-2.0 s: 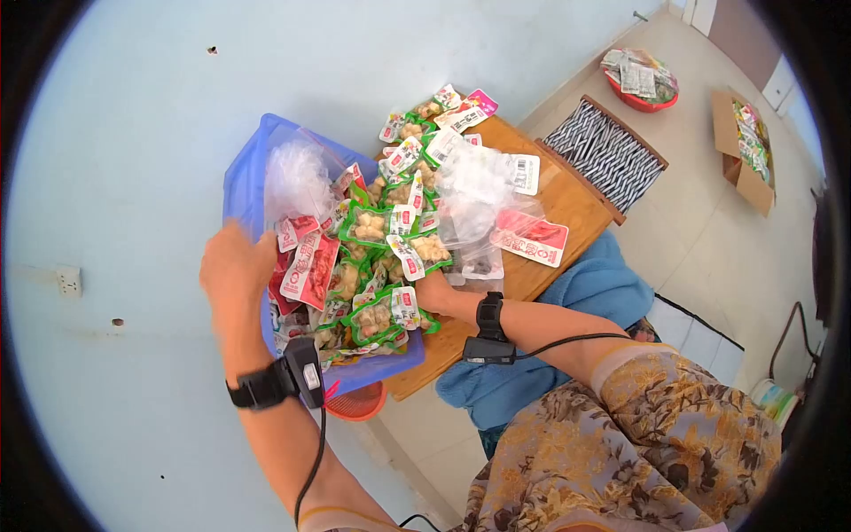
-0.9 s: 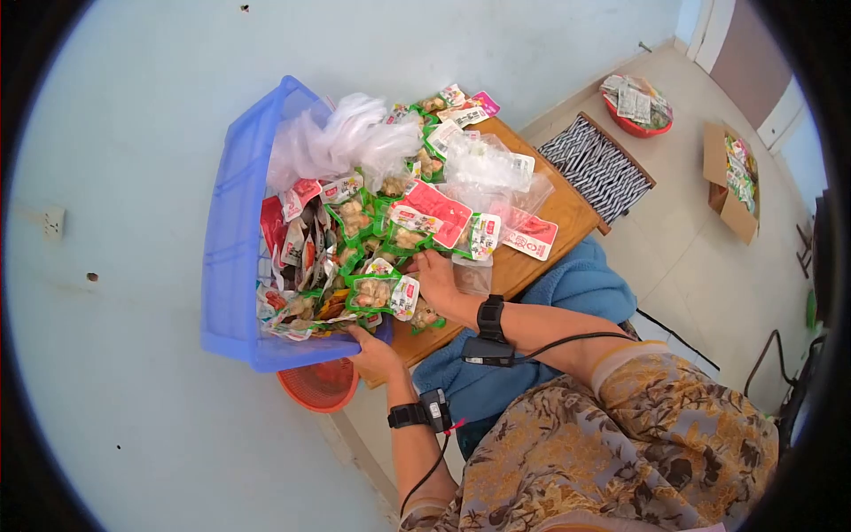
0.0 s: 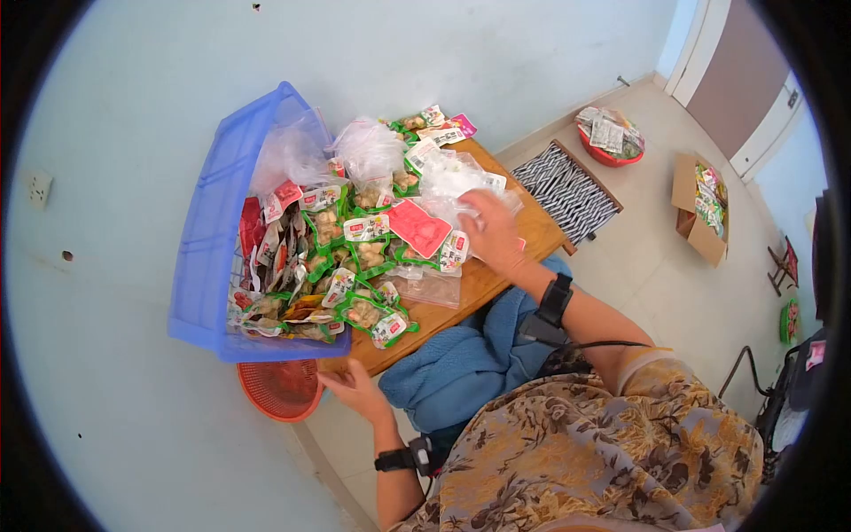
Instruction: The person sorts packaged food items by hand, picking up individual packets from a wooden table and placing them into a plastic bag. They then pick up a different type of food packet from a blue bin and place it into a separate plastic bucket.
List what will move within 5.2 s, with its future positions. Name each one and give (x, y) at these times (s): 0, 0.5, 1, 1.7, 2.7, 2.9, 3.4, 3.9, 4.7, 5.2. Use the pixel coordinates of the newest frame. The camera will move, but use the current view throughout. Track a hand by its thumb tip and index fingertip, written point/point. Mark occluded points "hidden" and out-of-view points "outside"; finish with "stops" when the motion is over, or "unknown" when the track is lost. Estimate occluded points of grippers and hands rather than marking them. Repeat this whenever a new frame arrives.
clear zip bag: (455, 193) (450, 193) (457, 174) (492, 226) (468, 294) (468, 294) (470, 293) (463, 290) (454, 314) (453, 330)
green snack packet: (372, 318) (379, 303) (366, 336) (370, 335) (337, 333) (342, 335) (359, 331) (370, 300) (375, 324) (375, 324)
left hand: (354, 362)/(318, 370) (425, 314)/(378, 288) (420, 284)/(391, 255) (402, 358)/(366, 346) (380, 365)/(384, 361) (366, 366)/(352, 357) (374, 337)/(346, 336) (384, 313)/(352, 296) (421, 352)/(424, 350) (402, 370)/(405, 370)
right hand: (459, 216)/(462, 196) (461, 214)/(458, 197) (488, 152)/(483, 154) (513, 215)/(509, 224) (490, 259)/(493, 256) (491, 259)/(492, 257) (494, 254)/(494, 260) (487, 251)/(487, 262) (494, 232)/(482, 259) (496, 256)/(500, 265)

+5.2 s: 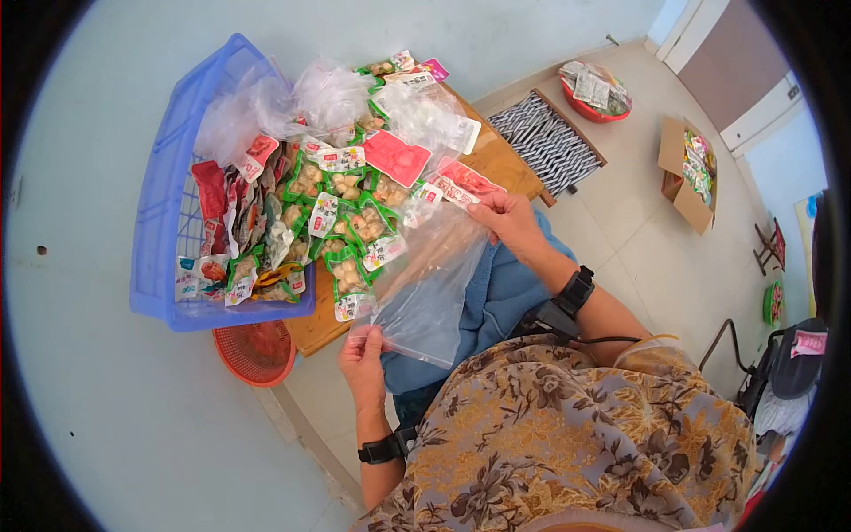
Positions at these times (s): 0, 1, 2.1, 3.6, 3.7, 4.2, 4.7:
clear zip bag: (425, 286) (440, 328) (442, 312) (355, 355) (335, 370) (319, 374) (355, 341)
left hand: (377, 329)/(380, 328) (379, 329)/(390, 336) (389, 342)/(392, 330) (293, 399)/(303, 394) (280, 421)/(286, 414) (349, 378)/(339, 371) (342, 351)/(337, 349)
right hand: (471, 207)/(475, 217) (455, 260)/(468, 259) (477, 229)/(479, 239) (422, 314)/(427, 314) (412, 317)/(421, 317) (386, 369)/(381, 343) (391, 322)/(407, 325)

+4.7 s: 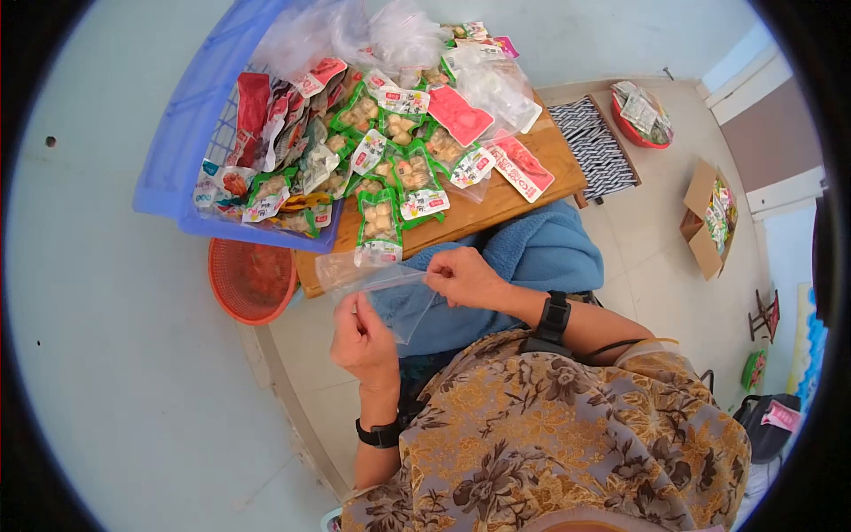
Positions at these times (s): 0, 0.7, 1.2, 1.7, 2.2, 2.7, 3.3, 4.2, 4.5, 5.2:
clear zip bag: (379, 290) (346, 297) (341, 304) (377, 276) (384, 274) (393, 269) (418, 270) stops
green snack packet: (379, 223) (374, 227) (392, 256) (462, 252) (474, 248) (503, 261) (422, 285) (404, 286) (402, 283) (410, 279)
left hand: (365, 298)/(360, 295) (337, 310)/(331, 308) (330, 318)/(326, 314) (402, 288)/(390, 274) (422, 279)/(408, 261) (445, 260)/(431, 239) (484, 262)/(480, 241) (484, 267)/(483, 246) (473, 266)/(471, 243) (466, 276)/(463, 253)
right hand: (421, 278)/(435, 286) (381, 262)/(393, 276) (409, 263)/(409, 267) (497, 242)/(495, 244) (491, 245)/(488, 243) (530, 255)/(531, 248) (460, 275)/(451, 267) (446, 280)/(441, 278) (477, 278)/(470, 277) (438, 201)/(446, 211)

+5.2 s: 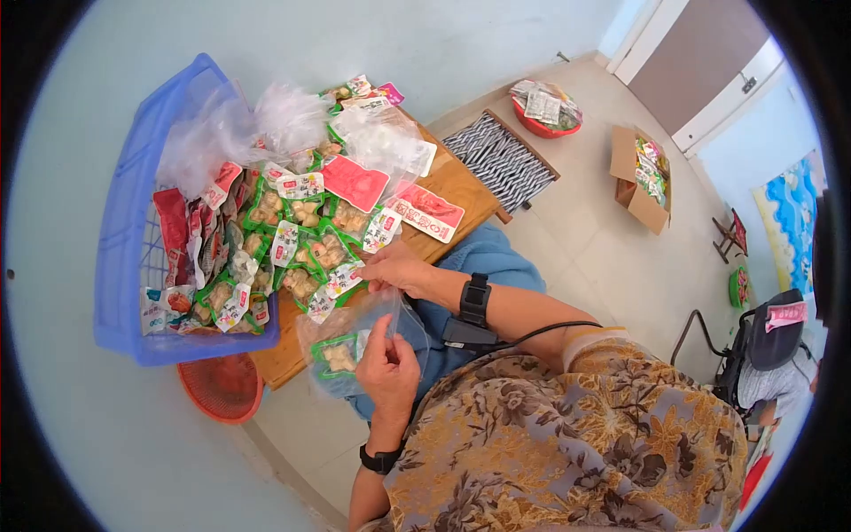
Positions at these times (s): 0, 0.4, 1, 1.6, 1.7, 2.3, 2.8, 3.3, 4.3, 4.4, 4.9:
green snack packet: (334, 261) (336, 264) (430, 260) (413, 330) (400, 333) (339, 325) (339, 324) (358, 326) (397, 315) (398, 317) (386, 332)
left hand: (397, 337)/(387, 317) (392, 336)/(378, 317) (385, 325)/(381, 324) (395, 323)/(390, 319) (394, 318)/(388, 314) (398, 319)/(390, 311) (401, 320)/(393, 309) (388, 320)/(379, 310) (398, 321)/(390, 310) stops
right hand: (357, 272)/(367, 278) (358, 271)/(364, 276) (464, 221)/(467, 223) (439, 298)/(436, 304) (428, 301)/(422, 306) (370, 318)/(359, 314) (363, 314)/(355, 318) (393, 317)/(384, 320) (425, 312)/(435, 268) (425, 313)/(426, 276) (416, 323)/(405, 313)

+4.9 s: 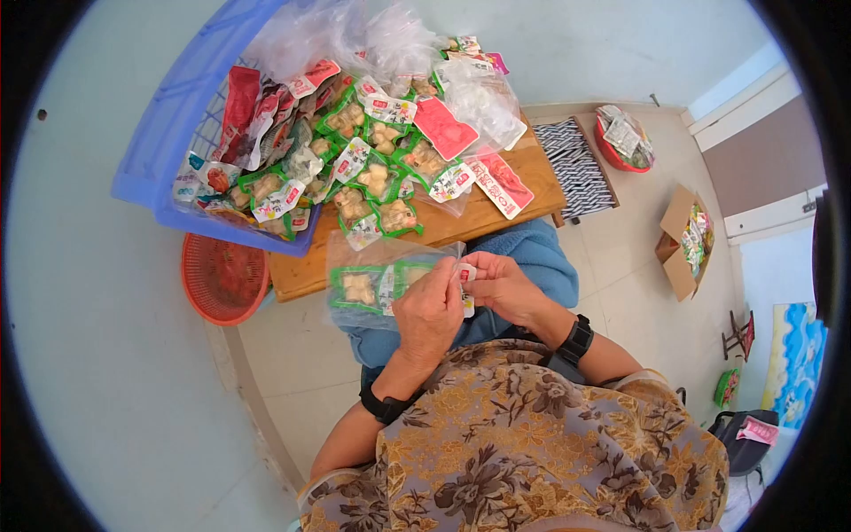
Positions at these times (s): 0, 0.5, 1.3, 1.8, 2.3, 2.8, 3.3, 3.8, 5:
green snack packet: (432, 281) (390, 275) (366, 254) stops
green snack packet: (398, 211) (398, 211) (398, 211) (398, 211) (398, 211) (447, 185) (485, 297) (476, 300) (462, 287)
left hand: (452, 273)/(451, 258) (458, 276)/(457, 261) (450, 275)/(445, 255) (442, 280)/(440, 261) (443, 294)/(440, 272) (438, 283)/(442, 263) (433, 286)/(441, 278) (442, 278)/(435, 288) (448, 286)/(453, 274)
right hand: (463, 283)/(455, 269) (418, 269)/(400, 255) (404, 259)/(388, 248) (464, 215)/(458, 211) (414, 230)/(412, 217) (459, 172)/(459, 169) (463, 253)/(465, 248) (476, 304)/(465, 293) (473, 264)/(465, 264)

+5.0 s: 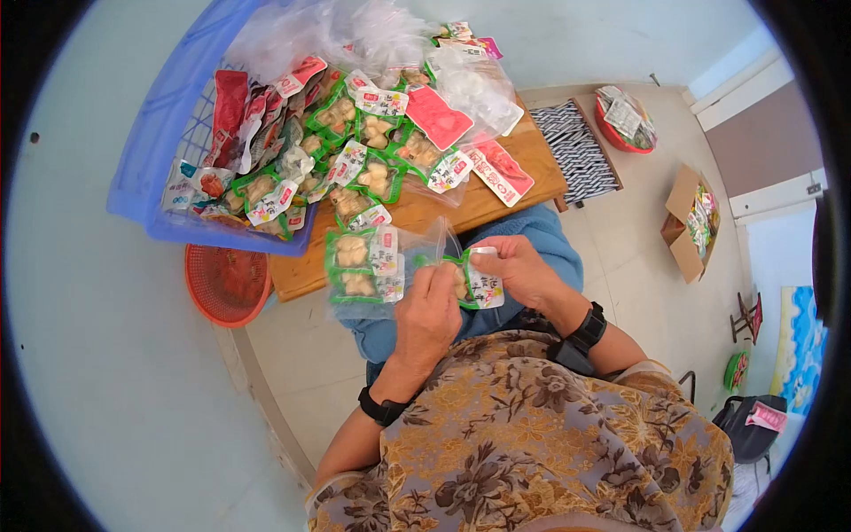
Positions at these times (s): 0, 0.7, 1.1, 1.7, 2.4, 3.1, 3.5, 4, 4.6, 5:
green snack packet: (363, 250) (362, 250) (364, 250) (365, 250) (369, 249) (370, 248) (366, 248) (360, 249) (355, 251) (342, 251)
green snack packet: (461, 279) (371, 292) (361, 294) (359, 297) (363, 293) (362, 294) (358, 292) (351, 294) (347, 295) (346, 301)
green snack packet: (433, 161) (433, 161) (433, 161) (433, 161) (433, 161) (426, 149) (481, 167) (473, 266) (426, 259) (375, 258)
left hand: (447, 280)/(451, 267) (452, 280)/(454, 267) (456, 279)/(462, 270) (450, 279)/(454, 269) (449, 279)/(453, 262) (444, 278)/(429, 256) (440, 272)/(436, 278) (438, 266)/(430, 285) (442, 276)/(436, 285) (446, 280)/(437, 289)
right hand: (473, 256)/(464, 256) (395, 280)/(379, 273) (379, 286)/(378, 283) (416, 271)/(408, 269) (451, 185)/(440, 162) (435, 181)/(430, 155) (491, 175)/(486, 168) (497, 255)/(481, 257) (453, 268)/(437, 260) (407, 258)/(393, 256)

